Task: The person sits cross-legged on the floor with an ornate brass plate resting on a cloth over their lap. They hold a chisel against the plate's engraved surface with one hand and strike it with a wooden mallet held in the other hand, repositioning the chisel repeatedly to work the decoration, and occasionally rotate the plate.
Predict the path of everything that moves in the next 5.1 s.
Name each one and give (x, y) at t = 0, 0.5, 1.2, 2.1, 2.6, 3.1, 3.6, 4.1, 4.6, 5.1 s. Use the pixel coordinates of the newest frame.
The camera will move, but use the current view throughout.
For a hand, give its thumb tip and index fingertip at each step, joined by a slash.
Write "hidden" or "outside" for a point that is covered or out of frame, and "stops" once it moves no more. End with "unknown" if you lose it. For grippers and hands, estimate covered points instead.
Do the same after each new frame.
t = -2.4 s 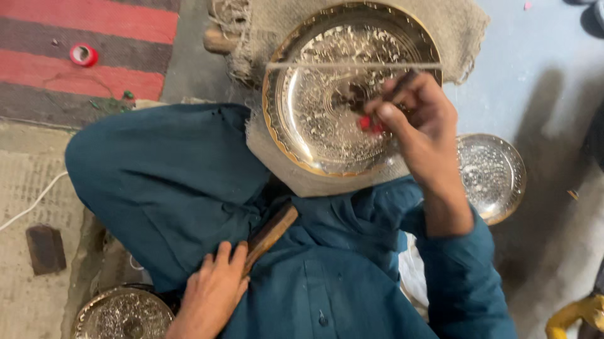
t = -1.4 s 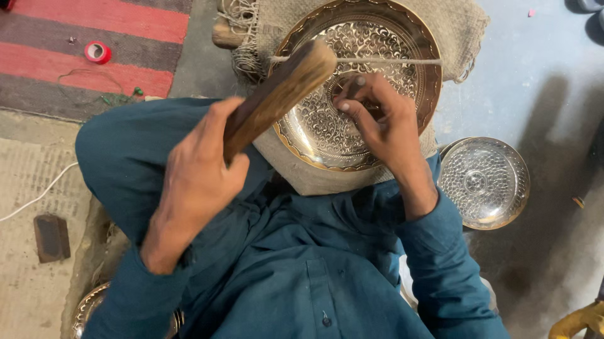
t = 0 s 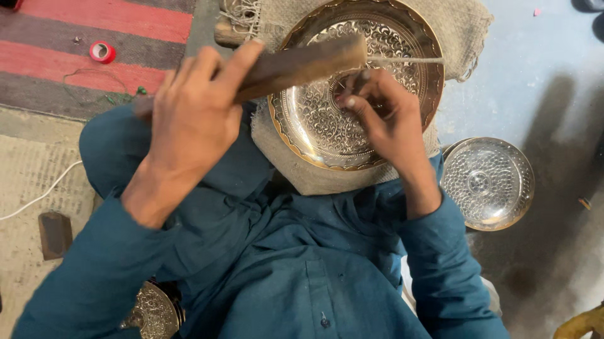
wooden mallet stick: (264, 77) (277, 103) (275, 102) (280, 89) (279, 93) (276, 103) (273, 101) (274, 105) (279, 86) (293, 92)
metal chisel: (355, 85) (348, 90) (340, 96) (342, 92) (340, 92) (339, 93) (339, 95) (347, 91) stops
left hand: (234, 99)/(257, 40) (256, 153)/(251, 99) (239, 119)/(263, 67) (253, 127)/(255, 73) (250, 118)/(249, 73) (245, 124)/(259, 79) (241, 123)/(253, 77) (264, 150)/(255, 101) (264, 134)/(252, 81) (255, 113)/(280, 65)
right hand: (347, 98)/(351, 77) (343, 106)/(343, 88) (342, 106)/(341, 93) (340, 106)/(339, 88) (340, 104)/(335, 94) (342, 108)/(337, 97) (341, 109)/(335, 96) (349, 108)/(344, 91) (348, 109)/(349, 94) (349, 105)/(347, 96)

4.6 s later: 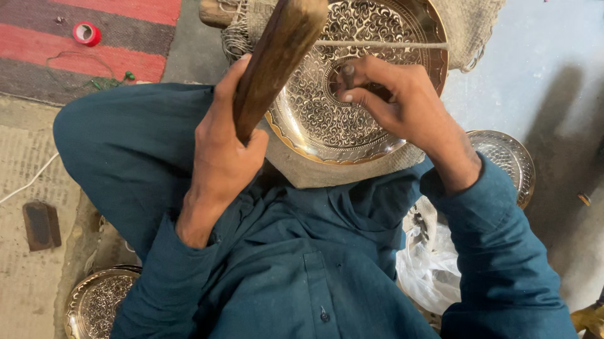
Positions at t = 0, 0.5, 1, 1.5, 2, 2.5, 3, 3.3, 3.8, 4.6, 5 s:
wooden mallet stick: (271, 73) (286, 80) (288, 67) (289, 63) (282, 83) (283, 77) (248, 96) (256, 207) (261, 206) (270, 206) (226, 196)
metal chisel: (345, 80) (345, 79) (344, 79) (342, 79) (342, 81) (342, 82) (374, 61) (522, 29) (461, 51) (394, 99) (352, 79)
left hand: (255, 125)/(241, 67) (247, 102)/(272, 51) (259, 101)/(264, 47) (260, 112)/(261, 54) (243, 106)/(265, 54) (251, 110)/(256, 49) (231, 151)/(224, 101) (254, 237)/(254, 199) (297, 146)/(280, 146) (272, 224)/(260, 194) (225, 226)/(215, 202)
right hand: (345, 99)/(346, 83) (346, 95)/(344, 86) (346, 96)/(341, 77) (347, 95)/(339, 75) (346, 95)/(341, 83) (344, 97)/(338, 82) (371, 68)/(381, 80) (498, 42)/(510, 21) (450, 66)/(457, 53) (388, 110)/(396, 93) (344, 94)/(348, 83)

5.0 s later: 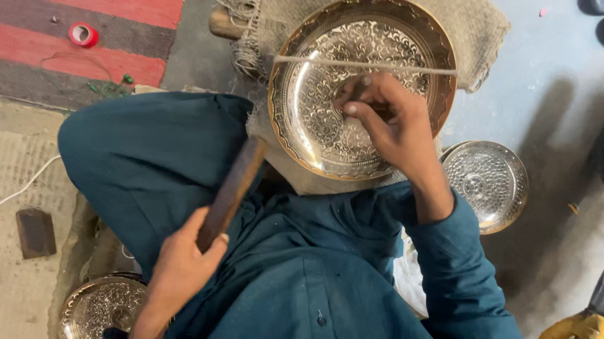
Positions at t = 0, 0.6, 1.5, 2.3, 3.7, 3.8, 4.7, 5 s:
wooden mallet stick: (226, 202) (277, 93) (277, 52) (293, 57) (267, 101) (275, 79) (268, 99) (271, 80)
metal chisel: (357, 92) (352, 84) (348, 84) (348, 86) (344, 95) stops
left hand: (225, 233)/(215, 209) (239, 136)/(248, 75) (244, 94)/(266, 27) (240, 97)/(273, 36) (240, 132)/(252, 71) (240, 127)/(248, 68) (237, 129)/(251, 70) (243, 127)/(247, 66)
right hand: (348, 107)/(353, 96) (342, 99)/(348, 83) (341, 100)/(345, 80) (342, 100)/(343, 85) (340, 107)/(344, 93) (341, 108)/(344, 93) (341, 109)/(339, 94) (340, 109)/(338, 97)

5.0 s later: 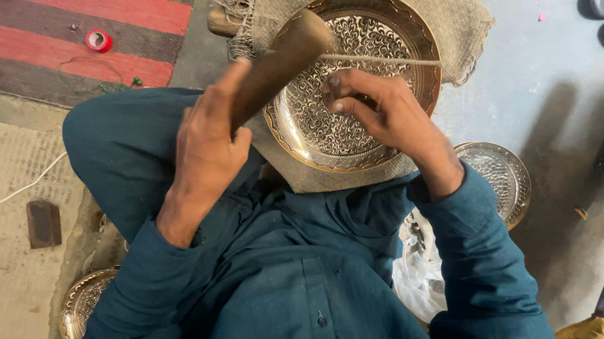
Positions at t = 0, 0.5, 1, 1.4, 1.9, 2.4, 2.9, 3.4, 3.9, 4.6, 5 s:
wooden mallet stick: (267, 77) (267, 94) (262, 78) (262, 100) (268, 73) (275, 70) (276, 65) (272, 60) (271, 84) (272, 80) (218, 234)
metal chisel: (335, 89) (333, 92) (330, 93) (349, 87) (350, 86) (348, 86) (347, 86) (346, 86) (343, 93) (344, 90) (506, 56)
left hand: (241, 123)/(243, 63) (237, 121)/(246, 68) (240, 122)/(233, 65) (254, 151)/(245, 100) (245, 125)/(238, 67) (228, 106)/(254, 51) (232, 107)/(248, 51) (241, 101)/(245, 45) (236, 103)/(251, 53) (235, 104)/(255, 52) (200, 265)/(217, 223)
right hand: (335, 107)/(333, 94) (335, 107)/(329, 92) (334, 109)/(328, 96) (346, 106)/(350, 87) (344, 106)/(354, 90) (345, 105)/(354, 87) (344, 105)/(353, 89) (344, 103)/(350, 92) (343, 105)/(350, 93) (346, 103)/(347, 83) (483, 64)/(489, 47)

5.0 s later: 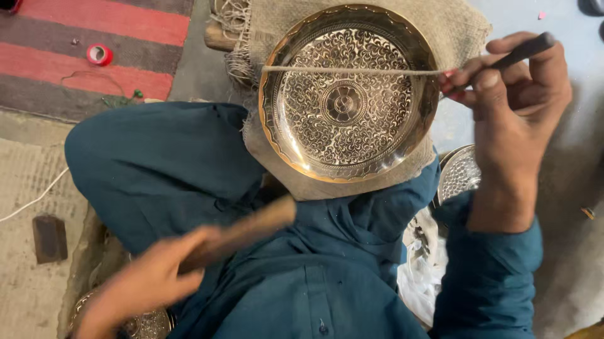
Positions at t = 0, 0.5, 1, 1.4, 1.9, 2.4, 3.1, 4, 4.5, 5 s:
large engraved brass plate: (349, 93) (352, 93) (355, 94) (350, 112) (353, 104) (349, 94) (351, 100) (358, 54) (357, 59) (351, 89)
wooden mallet stick: (222, 245) (233, 258) stops
metal chisel: (505, 61) (461, 73) (473, 67) (443, 117) (439, 113) (440, 111) (437, 121) (446, 88) (440, 108) (430, 130)
thin beige rope: (352, 71) (352, 71) (352, 71) (352, 71) (352, 71) (352, 71) (347, 69) (363, 61) (355, 71) (347, 95)
left hand: (204, 276)/(221, 233) (286, 169)/(269, 167) (270, 99)/(262, 88) (232, 238)/(229, 227) (281, 104)/(273, 106) (272, 103)/(268, 103) (281, 71)/(274, 42) (278, 54)/(270, 19) (278, 70)/(275, 29) (271, 90)/(270, 63)
right hand: (482, 70)/(488, 53) (451, 81)/(459, 65) (469, 71)/(474, 55) (430, 116)/(447, 118) (432, 98)/(433, 102) (431, 92)/(431, 115) (430, 105)/(430, 130) (442, 68)/(432, 81) (434, 94)/(433, 99) (426, 118)/(425, 122)

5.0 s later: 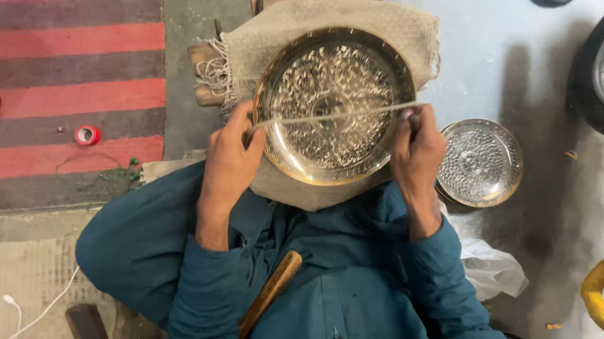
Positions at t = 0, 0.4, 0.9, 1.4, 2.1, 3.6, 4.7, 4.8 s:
large engraved brass plate: (335, 105) (335, 115) (336, 114) (339, 125) (332, 112) (337, 98) (328, 116) (328, 116)
metal chisel: (414, 122) (431, 135) (437, 79) (442, 108) (425, 104) (451, 32) hidden hidden
thin beige rope: (336, 115) (338, 125) (340, 73) (338, 88) (330, 84) (337, 85) (332, 138) (332, 138)
left hand: (263, 127)/(257, 103) (271, 140)/(259, 108) (253, 82)/(254, 76) (269, 101)/(264, 89) (252, 104)/(253, 92) (271, 86)/(265, 79) (221, 63)/(221, 57) (220, 57)/(222, 49)
right hand: (408, 113)/(408, 117) (421, 119)/(418, 119) (415, 74)/(418, 68) (425, 100)/(418, 94) (416, 88)/(415, 88) (436, 17)/(441, 10) (395, 90)/(392, 75) (394, 87)/(392, 72)

